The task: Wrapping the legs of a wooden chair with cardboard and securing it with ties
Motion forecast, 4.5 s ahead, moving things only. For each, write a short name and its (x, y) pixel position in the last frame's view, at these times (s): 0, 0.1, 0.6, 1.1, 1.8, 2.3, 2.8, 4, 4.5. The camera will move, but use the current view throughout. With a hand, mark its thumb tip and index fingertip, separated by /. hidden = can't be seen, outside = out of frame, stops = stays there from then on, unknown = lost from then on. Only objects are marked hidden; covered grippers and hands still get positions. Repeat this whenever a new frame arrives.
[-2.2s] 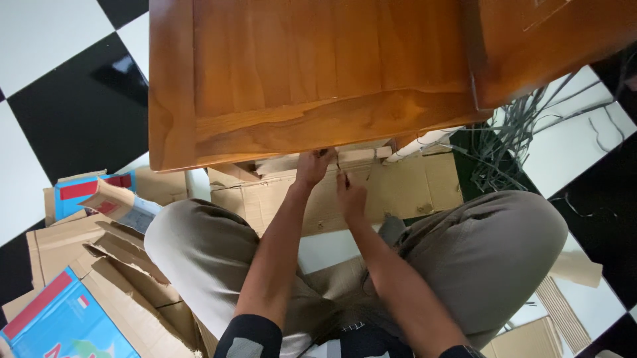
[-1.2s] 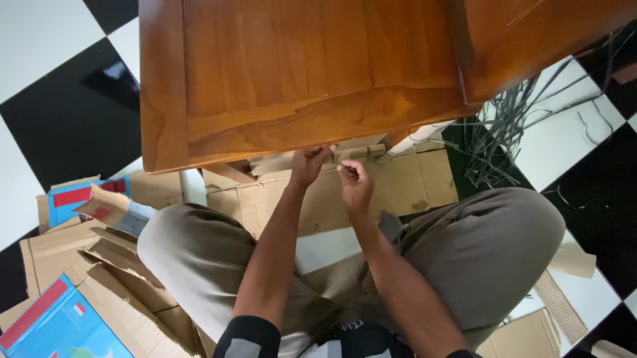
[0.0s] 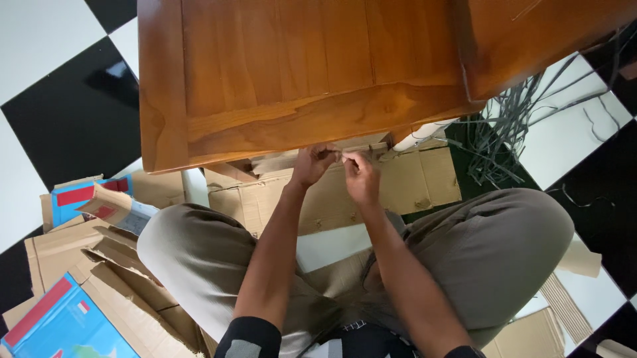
left hand: (340, 158)/(339, 160) (338, 161)/(337, 158) (341, 155)/(337, 156) (335, 149)/(329, 160) (327, 148)/(323, 156) (325, 141)/(318, 150) (327, 142)/(322, 148) (328, 156)/(323, 160) (331, 158)/(332, 153)

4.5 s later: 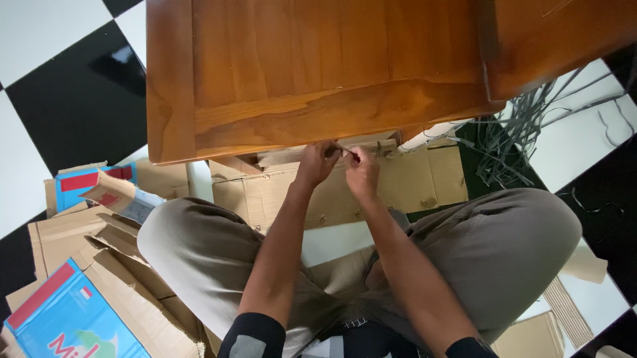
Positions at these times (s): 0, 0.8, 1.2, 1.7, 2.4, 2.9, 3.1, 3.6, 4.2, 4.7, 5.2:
left hand: (338, 156)/(340, 151) (341, 155)/(340, 153) (342, 153)/(338, 150) (339, 155)/(341, 153) (338, 151)/(339, 150) (335, 149)/(335, 147) (337, 151)/(337, 146) (339, 151)/(338, 149) (338, 151)/(336, 150) (321, 141)/(324, 149) (303, 167)/(304, 178)
right hand: (347, 153)/(349, 152) (348, 156)/(345, 151) (345, 157)/(346, 153) (346, 157)/(346, 153) (347, 161)/(347, 160) (346, 170)/(348, 170) (349, 169)/(350, 170) (350, 169)/(350, 171) (347, 176)/(348, 177) (336, 193)/(341, 195) (318, 204)/(322, 202)

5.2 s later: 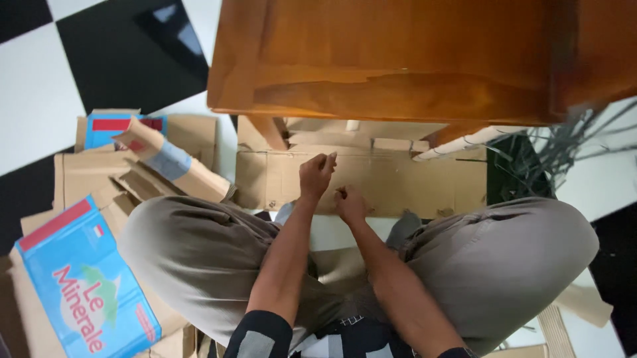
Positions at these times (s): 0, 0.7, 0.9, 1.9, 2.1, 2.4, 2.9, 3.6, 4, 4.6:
gray plastic tie: hidden (260, 126) (260, 126) (259, 112) (260, 114) (256, 116) (287, 169) (336, 188) (338, 161) (331, 152)
left hand: (334, 154)/(332, 166) (299, 176)/(299, 174) (284, 174)/(286, 172) (266, 150)/(267, 146) (266, 150)/(265, 147) (267, 157)/(261, 153) (305, 175)/(307, 172) (325, 200)/(328, 197) (318, 161)/(323, 154) (327, 154)/(326, 145)
right hand: (336, 195)/(340, 194) (317, 202)/(318, 200) (314, 205)/(317, 202) (307, 192)/(313, 188) (304, 184)/(313, 182) (308, 191)/(314, 183) (321, 177)/(325, 177) (337, 167)/(335, 170) (337, 168)/(340, 169) (331, 158)/(333, 169)

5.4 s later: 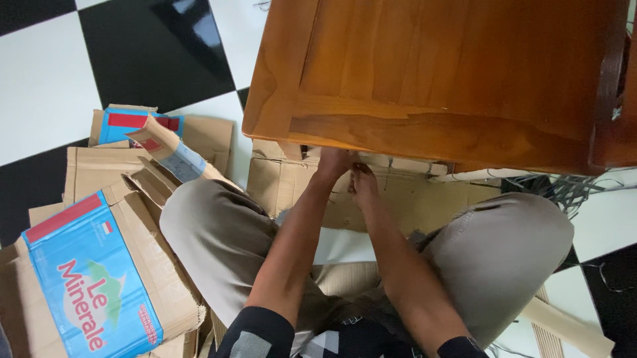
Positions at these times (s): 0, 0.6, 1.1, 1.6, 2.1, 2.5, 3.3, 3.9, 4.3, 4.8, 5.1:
gray plastic tie: (353, 164) (352, 163) (360, 153) (358, 145) (361, 149) (360, 158) (353, 160) (357, 163) (367, 157) stops
left hand: (358, 145)/(353, 151) (352, 144)/(347, 151) (355, 145)/(352, 144) (356, 145)/(355, 144) (352, 149)/(353, 150) (353, 147)/(354, 147) (356, 142)/(353, 146) (362, 148)/(361, 149) (364, 152)/(365, 152) stops
right hand: (351, 162)/(354, 170) (354, 170)/(350, 165) (362, 158)/(360, 159) (372, 135)/(373, 142) (381, 126)/(369, 140) (364, 163)/(358, 175) (352, 165)/(348, 170) (357, 173)/(357, 175) (369, 166)/(370, 168) (362, 166)/(365, 166) (367, 166)/(364, 166)

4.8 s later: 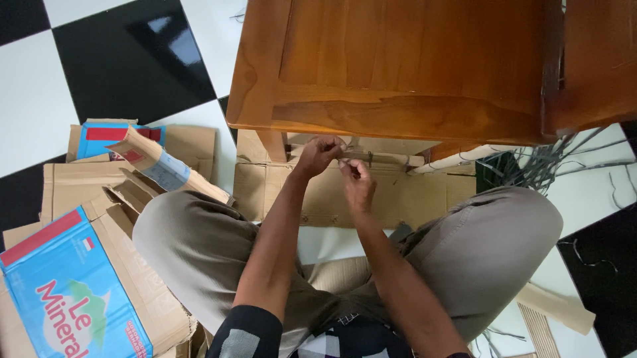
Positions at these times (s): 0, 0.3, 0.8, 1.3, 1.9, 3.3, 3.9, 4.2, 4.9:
left hand: (345, 148)/(344, 151) (345, 151)/(344, 154) (344, 152)/(339, 155) (341, 159)/(341, 155) (340, 156)/(342, 152) (339, 151)/(340, 151) (328, 142)/(324, 143) (327, 141)/(323, 140) (330, 141)/(328, 142)

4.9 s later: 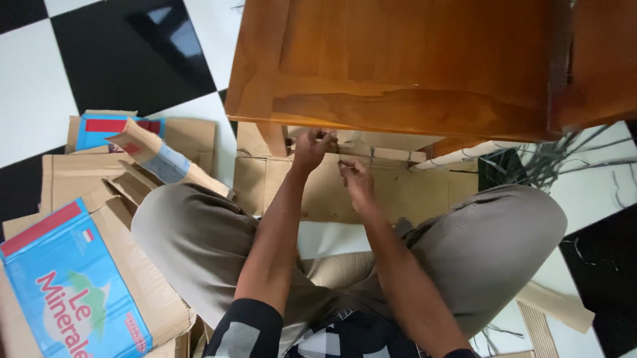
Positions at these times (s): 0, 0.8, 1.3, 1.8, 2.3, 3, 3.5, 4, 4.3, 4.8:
left hand: (332, 137)/(331, 139) (341, 145)/(340, 145) (336, 151)/(338, 147) (335, 150)/(335, 150) (335, 151)/(335, 149) (335, 149)/(337, 146) (336, 150)/(337, 148) (336, 151)/(336, 151) (336, 148)/(336, 147) (335, 146)/(333, 146)
right hand: (342, 166)/(339, 165) (341, 155)/(340, 154) (343, 153)/(340, 152) (343, 153)/(343, 152) (343, 152)/(344, 147) (342, 154)/(342, 151) (343, 153)/(341, 151) (344, 157)/(343, 156) (341, 162)/(342, 163) (340, 168)/(342, 170)

